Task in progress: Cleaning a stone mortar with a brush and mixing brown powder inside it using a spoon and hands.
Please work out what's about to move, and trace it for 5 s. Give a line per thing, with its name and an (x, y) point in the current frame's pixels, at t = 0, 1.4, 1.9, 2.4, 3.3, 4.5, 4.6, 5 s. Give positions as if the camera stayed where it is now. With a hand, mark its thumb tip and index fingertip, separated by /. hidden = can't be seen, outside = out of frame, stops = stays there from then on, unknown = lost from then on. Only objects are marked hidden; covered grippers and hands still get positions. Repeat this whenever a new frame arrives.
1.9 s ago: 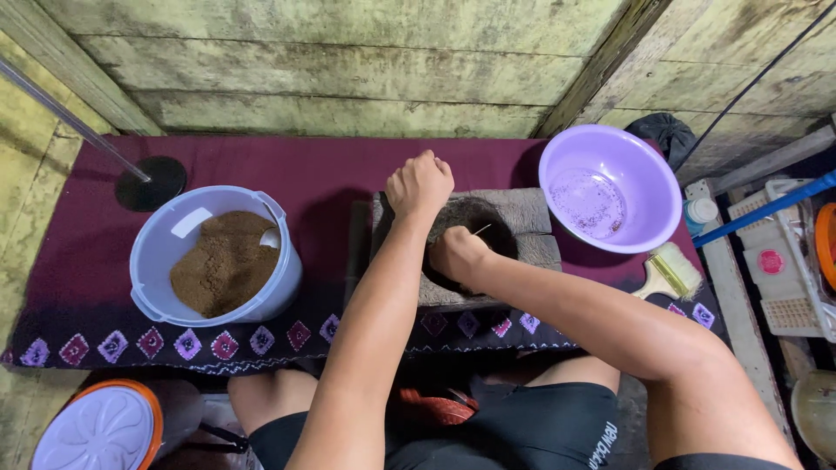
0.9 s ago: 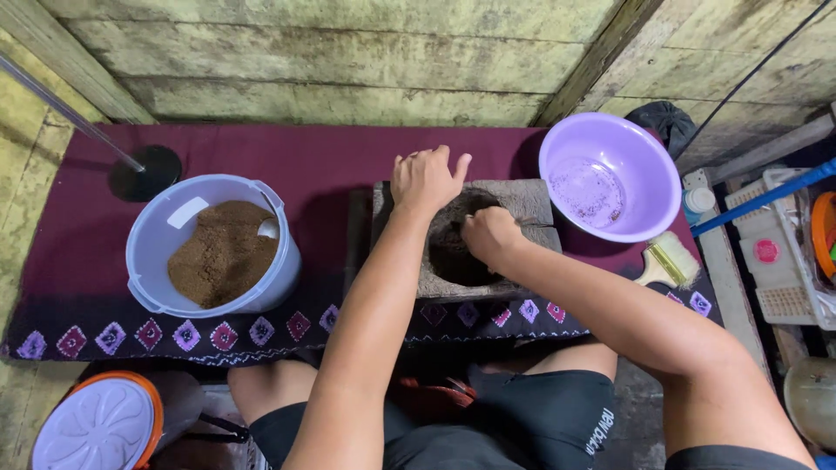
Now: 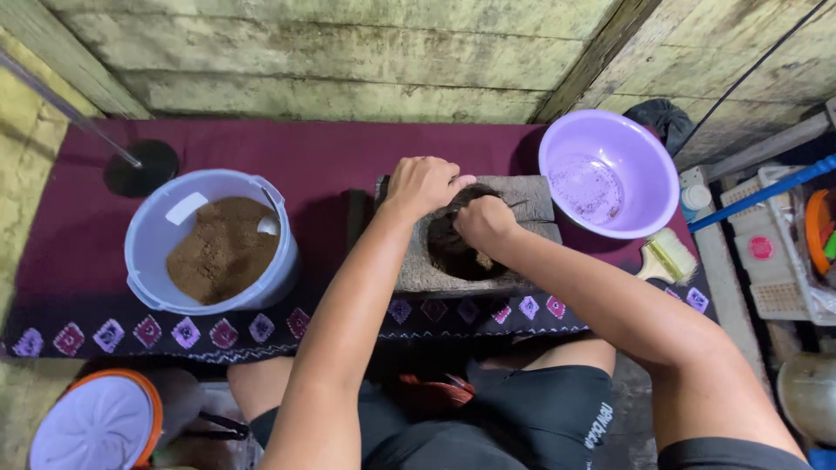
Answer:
left hand: (469, 179)/(449, 182) (472, 182)/(449, 185) (471, 180)/(449, 186) (471, 178)/(452, 187) (464, 163)/(452, 170) stops
right hand: (468, 222)/(474, 228) (474, 223)/(472, 212) (476, 233)/(482, 238) (488, 235)/(490, 236) (463, 214)/(471, 221) (477, 206)/(474, 200) (485, 206)/(485, 200) (477, 209)/(479, 210)

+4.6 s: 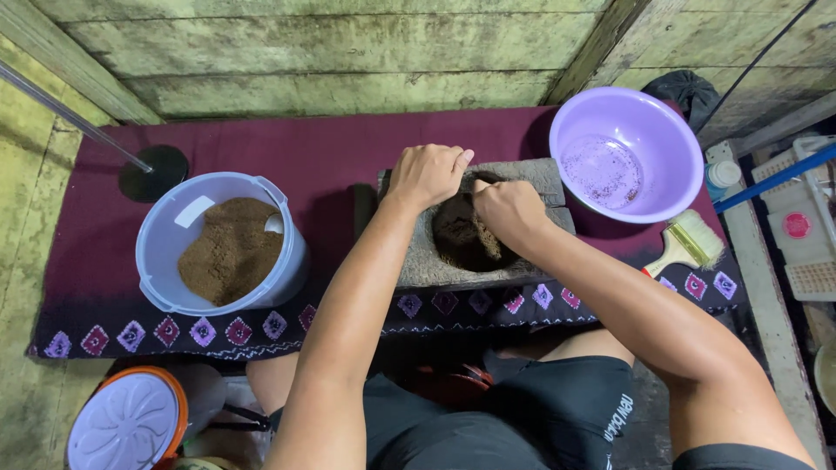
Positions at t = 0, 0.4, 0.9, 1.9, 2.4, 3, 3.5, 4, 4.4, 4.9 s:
metal spoon: (489, 225) (488, 226) (484, 220) (491, 220) (484, 224) (461, 208) (479, 216) (496, 240) (491, 232) (490, 251)
right hand: (494, 196)/(493, 190) (485, 200)/(487, 201) (478, 193)/(481, 189) (481, 196)/(483, 191) (480, 212)/(484, 221) (451, 234)/(465, 235) (461, 238)/(466, 240) (482, 256)/(477, 250) (492, 217)/(503, 225) (481, 247)/(492, 246)

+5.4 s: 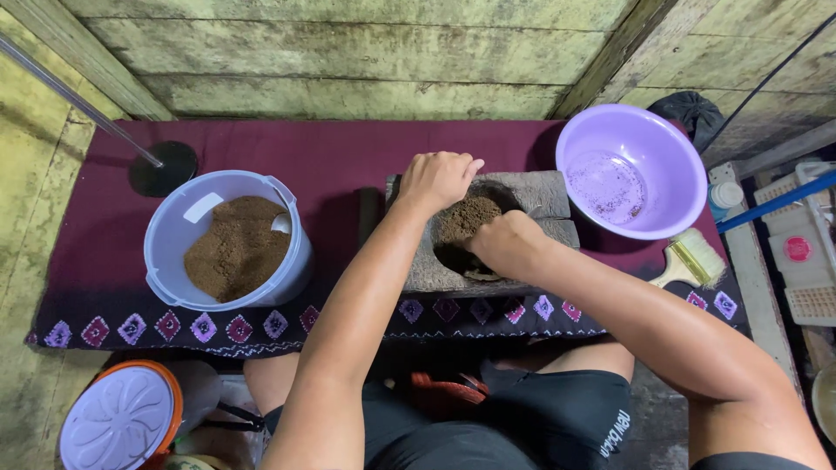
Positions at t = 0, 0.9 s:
metal spoon: (490, 257) (488, 227)
right hand: (490, 242)/(499, 248) (487, 223)/(490, 217)

